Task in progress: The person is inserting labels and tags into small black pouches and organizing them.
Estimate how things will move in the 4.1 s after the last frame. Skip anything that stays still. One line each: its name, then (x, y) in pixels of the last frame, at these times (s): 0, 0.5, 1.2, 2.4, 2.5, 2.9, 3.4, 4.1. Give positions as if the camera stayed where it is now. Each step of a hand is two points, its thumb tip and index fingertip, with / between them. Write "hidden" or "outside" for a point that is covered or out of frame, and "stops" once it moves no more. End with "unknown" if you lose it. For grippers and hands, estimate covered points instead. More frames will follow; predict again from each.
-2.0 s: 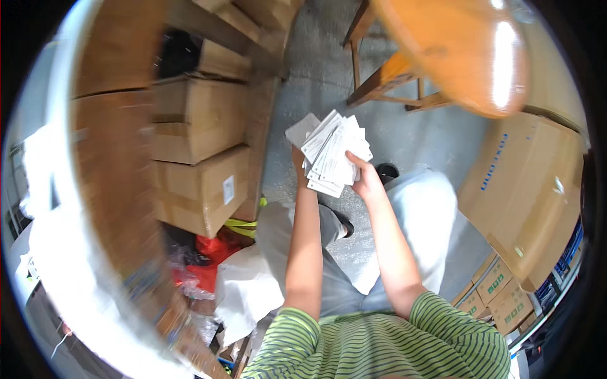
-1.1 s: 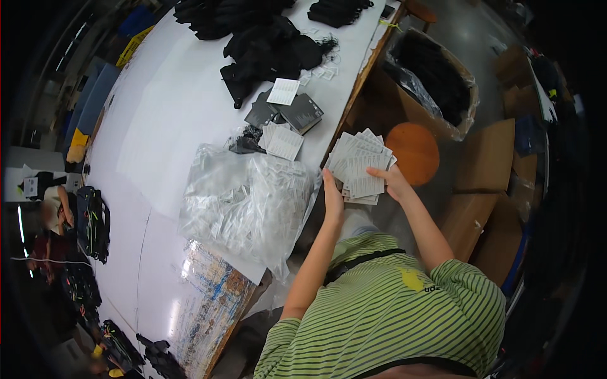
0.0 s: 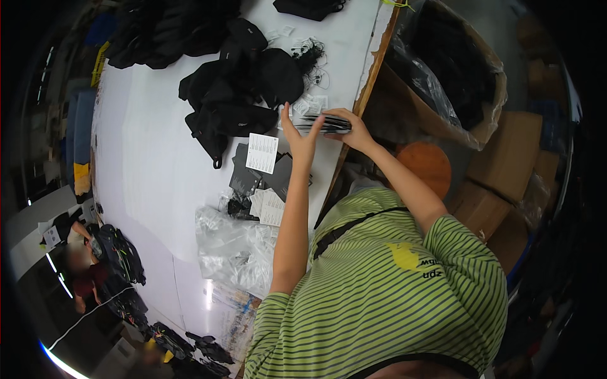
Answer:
left hand: (320, 118)/(296, 104) (327, 120)/(300, 108) (288, 121)/(284, 114) (281, 113)/(284, 105) (296, 113)/(290, 105) (319, 116)/(294, 103) (319, 121)/(283, 107) (329, 124)/(289, 109)
right hand: (329, 137)/(324, 114) (331, 135)/(327, 112) (321, 142)/(312, 117) (322, 135)/(315, 114) stops

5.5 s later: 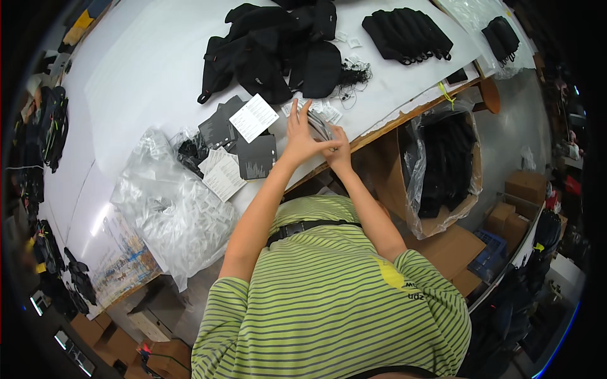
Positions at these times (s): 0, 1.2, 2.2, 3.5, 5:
stack of white and black tags: (320, 129) (326, 128) (325, 126) (327, 138) (238, 167)
left hand: (329, 128)/(307, 101) (325, 124)/(315, 103) (328, 118)/(316, 100) (330, 135)/(313, 118) (230, 178)/(214, 162)
right hand: (316, 142)/(323, 120) (318, 141)/(327, 121) (319, 140)/(327, 121) (326, 150)/(329, 137) (274, 173)/(245, 140)

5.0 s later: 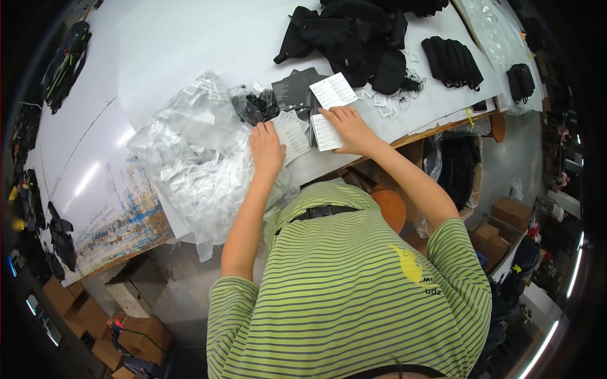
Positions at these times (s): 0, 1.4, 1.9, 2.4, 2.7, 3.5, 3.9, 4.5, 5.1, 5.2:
stack of white and black tags: (326, 132) (332, 128) (341, 127) stops
small bunch of white printed labels: (290, 135) (283, 122) (333, 131) (339, 111) (332, 122) (332, 122) (332, 122) hidden hidden hidden
black and white hang tag: hidden hidden hidden hidden hidden hidden hidden (307, 131) (405, 107) (416, 107)
thin black tag string: hidden hidden hidden hidden hidden hidden (420, 85) (434, 82) (444, 86) (443, 87)
left hand: (283, 145)/(271, 124) (273, 128)/(265, 121) (319, 130)/(314, 122) (85, 320)/(71, 300) (193, 378)/(179, 374) (292, 141)/(263, 147) (296, 141)/(276, 145) (306, 132)/(291, 129) (419, 113)/(403, 97) (426, 112)/(417, 98)
right hand: (335, 148)/(322, 110) (343, 123)/(355, 109) (367, 128)/(366, 122) (349, 121)/(353, 110) (361, 123)/(359, 106) (396, 107)/(400, 105) (419, 88)/(421, 88) (435, 84)/(433, 85) (448, 89)/(448, 87) (445, 91)/(446, 90)

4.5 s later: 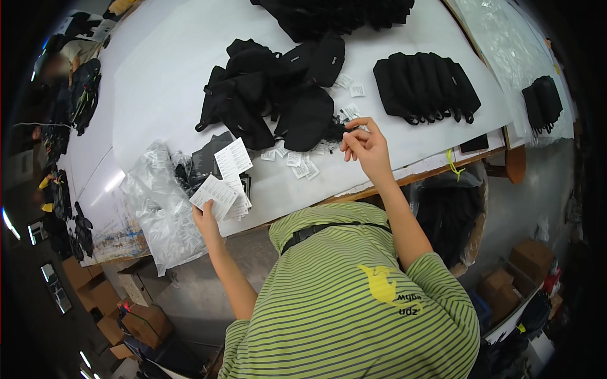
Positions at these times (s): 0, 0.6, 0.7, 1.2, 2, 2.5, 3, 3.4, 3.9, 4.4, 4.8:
black and white hang tag: (214, 196) (260, 186) (271, 186) (280, 190) (298, 211) (304, 146) (369, 109) (371, 147) (379, 132) (316, 179) (315, 174)
thin black tag string: (347, 131) (324, 146) (323, 148) (297, 171) (301, 184) (306, 135) (381, 117) (370, 130) (385, 136) (300, 181) (300, 183)
black zippered pouch: (306, 118) (306, 118) (306, 118) (306, 118) (306, 118) (306, 118) (304, 123) (302, 143) (301, 131) (288, 148) (287, 150)
left hand: (209, 199)/(203, 194) (282, 191)/(264, 173) (290, 189)/(278, 172) (291, 181)/(288, 171) (295, 187)/(297, 187) (290, 135)/(286, 133) (286, 140)/(277, 132) (275, 124)/(276, 114) (338, 156)/(341, 148) (299, 190)/(294, 188) (294, 189)/(292, 184)
right hand: (346, 134)/(347, 135) (331, 150)/(333, 145) (326, 154)/(330, 151) (305, 173)/(305, 171) (307, 187)/(309, 185) (318, 147)/(320, 147) (386, 115)/(381, 116) (372, 133)/(371, 134) (385, 138)/(384, 139) (310, 184)/(308, 178) (308, 189)/(305, 183)

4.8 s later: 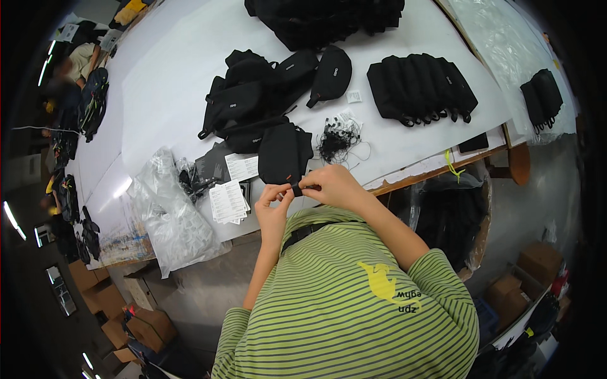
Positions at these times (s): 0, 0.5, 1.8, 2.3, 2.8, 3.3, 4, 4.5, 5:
thin black tag string: (296, 187) (298, 180) (299, 184) (302, 184) (317, 174) hidden hidden hidden hidden
black zippered pouch: (284, 154) (283, 152) (279, 157) (280, 158) (282, 160) (305, 168) (307, 212) (299, 218) (293, 220)
left hand: (291, 192)/(289, 187) (278, 187)/(280, 185) (296, 188)/(297, 191) (300, 189)/(301, 191) (312, 196)/(309, 196) (298, 185)/(301, 171) (292, 230)/(298, 217) (282, 236)/(291, 224) (276, 236)/(284, 222)
right hand: (304, 192)/(301, 187) (313, 176)/(316, 171) (300, 179)/(304, 180) (304, 179)/(306, 181) (315, 160)/(317, 172) (311, 182)/(316, 173) (327, 209)/(327, 202) (323, 220)/(322, 211) (318, 225)/(318, 216)

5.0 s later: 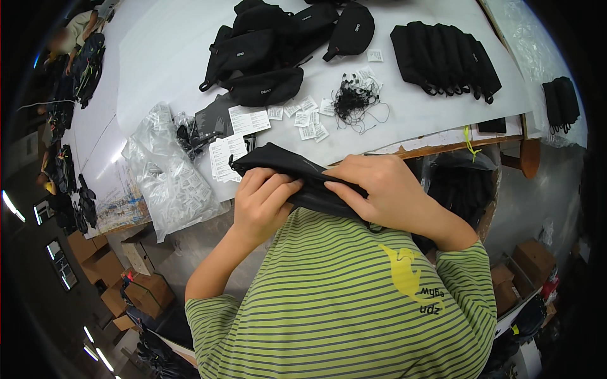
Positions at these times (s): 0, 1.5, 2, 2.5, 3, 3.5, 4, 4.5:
black and white hang tag: hidden (370, 109) (379, 100) hidden hidden hidden hidden hidden
black zippered pouch: (305, 180) (319, 175) (327, 176) (332, 170) (343, 146) (323, 125) (267, 113) (277, 143)
left hand: (284, 197)/(295, 182) (318, 196)/(303, 183) (321, 196)/(310, 182) (329, 175)/(325, 163) (278, 116)/(272, 109) (312, 128)/(300, 113) (259, 120)/(259, 105) (278, 139)/(288, 127)
right hand: (336, 187)/(336, 178) (377, 101)/(361, 111) (379, 96)/(377, 107) (350, 183)/(363, 176) (369, 169)/(379, 162) (350, 148)/(364, 142) (340, 114)/(333, 125) (314, 88)/(318, 81)

